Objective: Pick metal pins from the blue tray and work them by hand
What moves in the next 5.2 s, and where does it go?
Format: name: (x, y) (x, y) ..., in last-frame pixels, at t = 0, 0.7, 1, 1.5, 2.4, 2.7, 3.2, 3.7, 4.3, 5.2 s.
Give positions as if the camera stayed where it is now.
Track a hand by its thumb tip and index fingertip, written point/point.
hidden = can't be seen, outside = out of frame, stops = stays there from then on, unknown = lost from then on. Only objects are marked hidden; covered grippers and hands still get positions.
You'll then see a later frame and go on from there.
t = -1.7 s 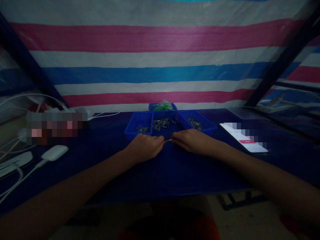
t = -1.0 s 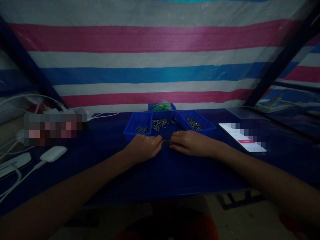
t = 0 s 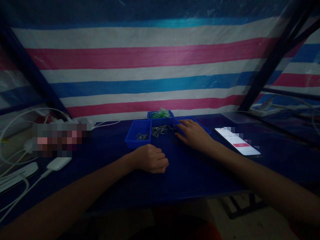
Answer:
thin metal pin: hidden hidden hidden hidden (164, 139) (165, 144) (167, 152) stops
left hand: (167, 166)/(161, 165) (168, 173)/(166, 170) (169, 175)/(160, 173) (169, 171)/(157, 170) (167, 161)/(158, 163) (165, 157)/(162, 156) (165, 154)/(161, 154) (165, 153)/(162, 154) stops
right hand: (177, 134)/(175, 128) (162, 150)/(159, 139) (161, 150)/(159, 138) (163, 150)/(160, 139) (167, 150)/(164, 143) (170, 151)/(167, 150) (171, 158)/(171, 158) (172, 152)/(173, 153) stops

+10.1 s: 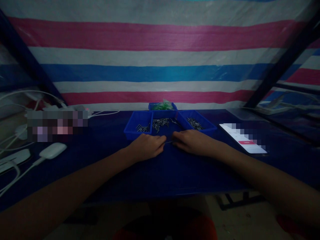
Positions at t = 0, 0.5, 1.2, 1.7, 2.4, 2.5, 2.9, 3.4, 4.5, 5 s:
thin metal pin: (168, 141) (169, 143) (170, 143) (170, 144) (171, 144) (171, 145) (170, 148) (168, 144) (169, 142) (168, 140)
left hand: (164, 145)/(162, 144) (164, 145)/(162, 144) (168, 147)/(164, 145) (168, 147)/(165, 145) (167, 147)/(167, 145) (167, 148)/(167, 145) (167, 151)/(168, 149) (164, 146)/(163, 145) (164, 143)/(163, 143) (164, 142)/(160, 143)

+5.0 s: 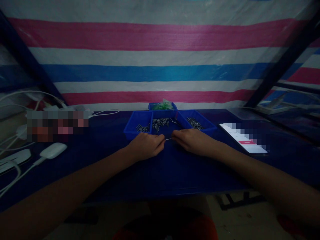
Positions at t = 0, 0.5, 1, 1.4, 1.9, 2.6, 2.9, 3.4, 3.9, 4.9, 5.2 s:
thin metal pin: (168, 139) (168, 140) (170, 145) (168, 143) (168, 141) (168, 140) (168, 139) (169, 141) (170, 146) (167, 141) (170, 140)
left hand: (163, 142)/(160, 143) (165, 144)/(164, 141) (167, 148)/(169, 145) (165, 146)/(163, 145) (164, 144)/(161, 145) (164, 143)/(161, 143) (165, 142)/(161, 142) (168, 146)/(167, 142) (165, 148)/(167, 147) (165, 145)/(161, 144) (167, 144)/(166, 141)
right hand: (174, 139)/(175, 141) (173, 141)/(175, 142) (172, 145)/(175, 146) (172, 147)/(174, 146) (174, 142)/(175, 143) (174, 142)/(176, 143) (174, 141)/(176, 143) (172, 145)/(175, 146) (172, 147)/(176, 147) (172, 143)/(175, 145) (172, 143)/(175, 146)

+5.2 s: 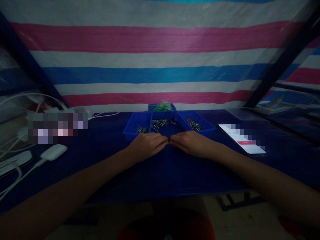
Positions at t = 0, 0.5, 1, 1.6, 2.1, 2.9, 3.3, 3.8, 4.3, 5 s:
left hand: (166, 145)/(166, 142) (166, 148)/(163, 147) (167, 149)/(160, 149) (163, 146)/(160, 146) (166, 145)/(162, 144) (164, 149)/(163, 147) (164, 148)/(161, 147) (164, 143)/(160, 145) (167, 146)/(166, 143) (166, 148)/(160, 145)

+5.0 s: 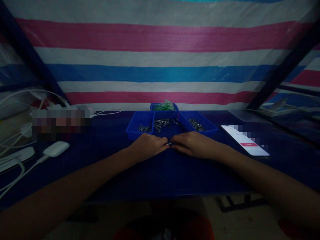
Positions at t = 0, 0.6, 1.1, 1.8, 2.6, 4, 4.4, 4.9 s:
left hand: (169, 147)/(162, 145) (166, 144)/(161, 145) (165, 145)/(162, 144) (169, 147)/(170, 144) (167, 145)/(166, 143) (167, 143)/(167, 141) (170, 148)/(172, 144) (168, 147)/(162, 146)
right hand: (174, 148)/(175, 148) (177, 140)/(178, 142) (177, 143)/(178, 143) (175, 145)/(176, 148) (175, 143)/(177, 145) (176, 142)/(178, 144) (173, 145)/(176, 147) (174, 147)/(174, 147)

